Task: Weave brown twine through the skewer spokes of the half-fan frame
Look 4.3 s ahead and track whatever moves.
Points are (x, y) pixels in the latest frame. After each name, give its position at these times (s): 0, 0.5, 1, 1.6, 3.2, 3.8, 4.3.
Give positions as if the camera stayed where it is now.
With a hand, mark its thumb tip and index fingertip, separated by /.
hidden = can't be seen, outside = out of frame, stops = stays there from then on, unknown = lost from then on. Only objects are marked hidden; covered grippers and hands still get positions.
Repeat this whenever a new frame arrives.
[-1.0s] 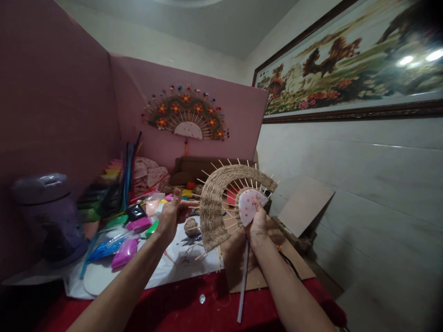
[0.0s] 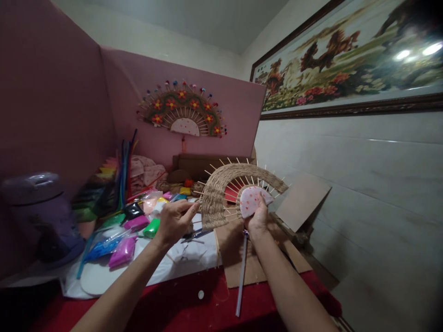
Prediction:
left hand: (198, 205)/(197, 214) (200, 210)/(201, 211) (192, 199)/(200, 214) (194, 200)/(204, 212) (204, 210)/(202, 213) (203, 206)/(202, 206) (200, 205)/(199, 205)

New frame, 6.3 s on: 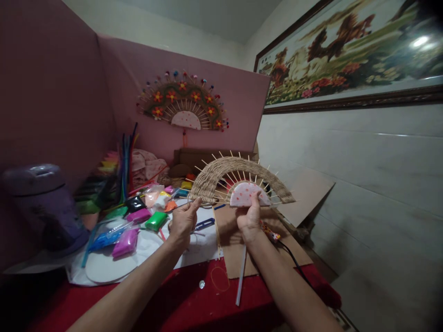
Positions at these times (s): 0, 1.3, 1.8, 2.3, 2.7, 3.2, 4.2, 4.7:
half-fan frame with skewer spokes: (238, 181) hidden hidden hidden (242, 181) (239, 183) (234, 187) (233, 189)
brown twine: (198, 201) (194, 200) (196, 201) (196, 200) (195, 198) stops
left hand: (201, 198)/(193, 214) (198, 198)/(197, 198) (199, 199)/(199, 199) (200, 198)/(199, 200) (197, 198)/(197, 198) (191, 198)/(189, 200) (197, 202)/(196, 204) (195, 200)/(195, 201)

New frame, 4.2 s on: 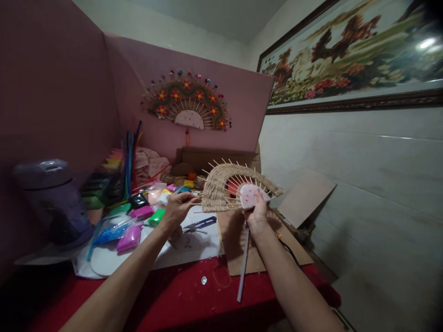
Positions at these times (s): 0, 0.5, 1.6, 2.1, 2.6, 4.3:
half-fan frame with skewer spokes: (237, 186) (235, 187) (230, 193) (228, 194) (227, 197) (223, 209)
brown twine: (196, 197) (195, 197) (191, 195) (191, 197) (189, 196) (185, 195)
left hand: (200, 200)/(199, 202) (198, 198)/(198, 199) (190, 194)/(188, 195) (195, 197)/(193, 199) (191, 194)/(191, 196) (188, 195)/(190, 195)
right hand: (256, 188)/(252, 187) (255, 188)/(253, 188) (247, 188)/(247, 188) (247, 188)/(246, 188) (247, 185)/(243, 186) (239, 189)/(236, 187)

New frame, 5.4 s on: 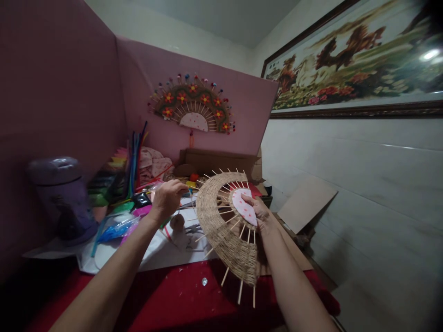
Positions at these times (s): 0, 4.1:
half-fan frame with skewer spokes: (227, 214) (241, 199)
left hand: (187, 189)/(188, 190) (189, 196)/(187, 199)
right hand: (241, 195)/(234, 193) (258, 191)/(251, 189)

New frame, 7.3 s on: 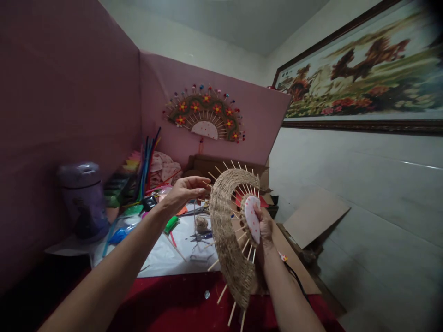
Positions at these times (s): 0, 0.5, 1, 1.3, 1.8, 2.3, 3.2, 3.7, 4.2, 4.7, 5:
half-fan frame with skewer spokes: (235, 221) (233, 224) (231, 224) (230, 229) (228, 232) (229, 232) (224, 238) (222, 241) (221, 242) (218, 245) (215, 248)
brown twine: (206, 191) (203, 189) (201, 186) (200, 187) (199, 187) (198, 188) (194, 184) (195, 185) (196, 189) (193, 186) (192, 185)
left hand: (207, 191)/(212, 181) (207, 192)/(209, 190) (203, 190)/(205, 189) (198, 185)/(200, 187) (197, 183)/(197, 186) (199, 187)/(198, 187) (194, 179)/(193, 183) (194, 183)/(193, 184) (196, 192)/(199, 190) (196, 186)/(194, 186) (194, 183)/(191, 184)
right hand: (253, 206)/(251, 208) (251, 206)/(246, 205) (250, 208)/(246, 207) (246, 208)/(242, 207) (243, 211)/(239, 210) (245, 211)/(242, 214) (240, 217)/(235, 221) (240, 222)/(235, 223) (241, 225)/(233, 224) (238, 228)/(227, 227) (235, 233)/(226, 231)

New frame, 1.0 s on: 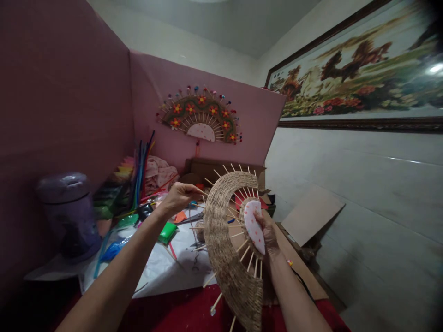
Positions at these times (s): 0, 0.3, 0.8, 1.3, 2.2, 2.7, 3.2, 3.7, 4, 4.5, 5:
half-fan frame with skewer spokes: (234, 231) (232, 236) (231, 239) (232, 240) (227, 247) (226, 250) (225, 251) (222, 254) (218, 259) (215, 263) (213, 265)
brown twine: (201, 193) (200, 193) (198, 194) (197, 194) (194, 190) (195, 192) (195, 195) (192, 193) (192, 191) (190, 188) (190, 194)
left hand: (204, 197)/(206, 196) (198, 192)/(200, 194) (196, 190)/(196, 193) (199, 193)/(198, 194) (193, 185)/(192, 190) (193, 189)/(193, 190) (195, 199)/(199, 196) (195, 193)/(193, 192) (194, 189)/(190, 191) (190, 186)/(186, 188) (194, 194)/(189, 197)
right hand: (253, 213)/(248, 212) (248, 213)/(244, 212) (245, 216)/(242, 215) (248, 217)/(244, 219) (243, 223)/(238, 227) (244, 228)/(238, 230) (244, 231)/(236, 231) (241, 235)/(229, 234) (239, 241)/(229, 239) (236, 245)/(227, 241) (235, 247)/(230, 245)

